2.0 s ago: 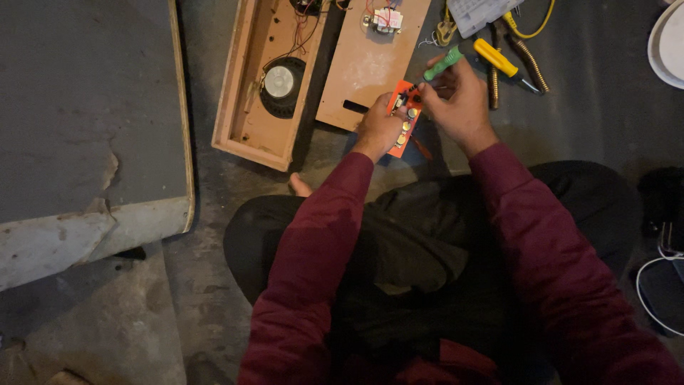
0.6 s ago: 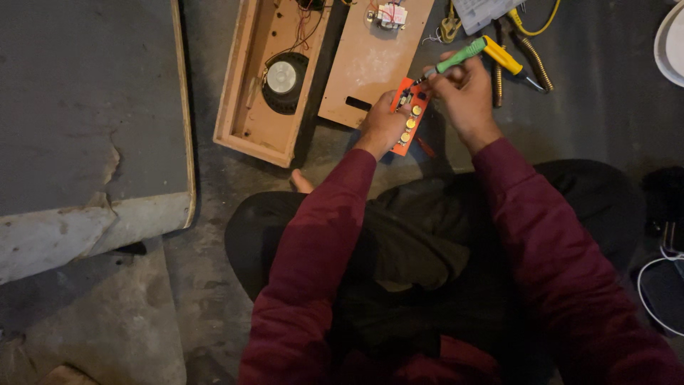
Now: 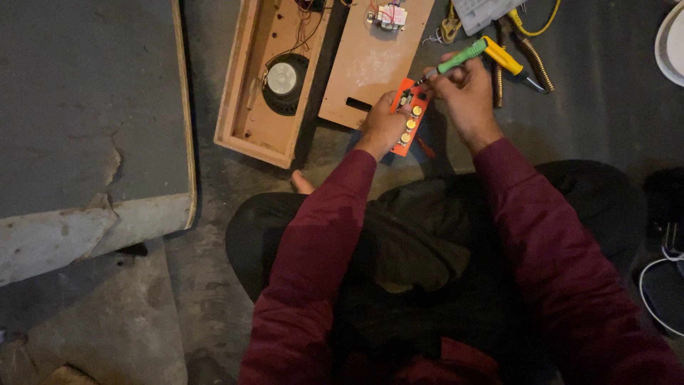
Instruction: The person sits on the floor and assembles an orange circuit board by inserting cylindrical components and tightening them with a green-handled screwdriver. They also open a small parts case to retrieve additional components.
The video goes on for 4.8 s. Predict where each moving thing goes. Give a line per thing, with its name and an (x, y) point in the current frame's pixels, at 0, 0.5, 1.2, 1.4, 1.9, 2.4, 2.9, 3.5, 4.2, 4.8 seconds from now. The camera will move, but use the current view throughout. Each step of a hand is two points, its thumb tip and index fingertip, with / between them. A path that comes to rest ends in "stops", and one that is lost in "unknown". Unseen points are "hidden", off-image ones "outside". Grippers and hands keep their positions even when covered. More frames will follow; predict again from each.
orange circuit board panel: (409, 117) (409, 116) (409, 116) (408, 114) (408, 114) (408, 112) (405, 104) (405, 102) (406, 108) (406, 108)
left hand: (409, 105)/(401, 92) (409, 105)/(403, 93) (408, 105)/(401, 94) (407, 105)/(400, 94) (406, 106)/(401, 95) (408, 101)/(398, 89) (406, 98)/(393, 85) (407, 96)/(392, 87) (403, 90)/(396, 88) (401, 90)/(394, 85)

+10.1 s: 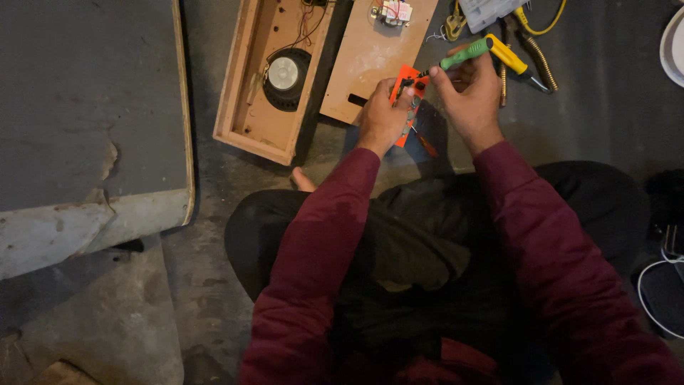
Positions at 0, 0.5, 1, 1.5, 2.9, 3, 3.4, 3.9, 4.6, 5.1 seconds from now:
right hand: (433, 72)/(451, 55) (433, 71)/(452, 54) (433, 71)/(453, 54) (433, 72)/(452, 55) (437, 67)/(456, 52) (434, 66)/(453, 52) (431, 69)/(452, 55) (445, 62)/(447, 50) (467, 45)/(474, 24) (474, 36)/(482, 30)

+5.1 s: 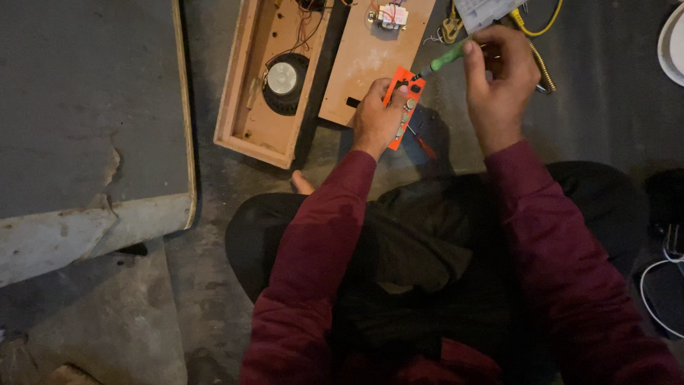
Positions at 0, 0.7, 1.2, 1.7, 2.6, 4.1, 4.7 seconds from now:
orange circuit board panel: (405, 107) (405, 105) (405, 103) (404, 101) (395, 84) (383, 68) (385, 69)
green-handled screwdriver: (442, 60) (436, 62) (434, 62) (437, 62) (432, 62) (437, 75) (438, 81)
left hand: (404, 88)/(394, 87) (403, 86)/(393, 81) (402, 89)/(395, 83) (404, 86)/(394, 77) (401, 82)/(389, 69) (395, 74)/(375, 54) (393, 75)/(375, 53)
right hand: (470, 39)/(478, 33) (458, 61)/(464, 48) (456, 62)/(456, 31) (463, 61)/(472, 51) (454, 67)/(467, 54) (428, 85)/(450, 67) (425, 84)/(447, 75)

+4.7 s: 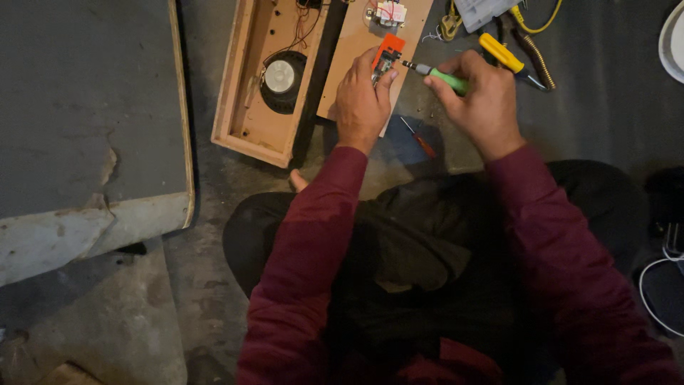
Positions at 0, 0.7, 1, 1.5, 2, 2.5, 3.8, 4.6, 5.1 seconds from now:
orange circuit board panel: (385, 64) (388, 66) (389, 66) (390, 67) (392, 67) (394, 71) (391, 70) (408, 103) (406, 103)
left hand: (392, 71)/(375, 48) (394, 75)/(379, 52) (395, 76)/(382, 52) (394, 76)/(380, 54) (396, 75)/(381, 56) (395, 75)/(382, 60) (394, 71)/(380, 59) (415, 89)/(410, 76) (412, 88)/(413, 77)
right hand: (425, 79)/(447, 70) (422, 86)/(441, 76) (423, 82)/(434, 89) (422, 87)/(437, 78) (426, 91)/(437, 77) (420, 88)/(432, 77) (422, 91)/(436, 73) stops

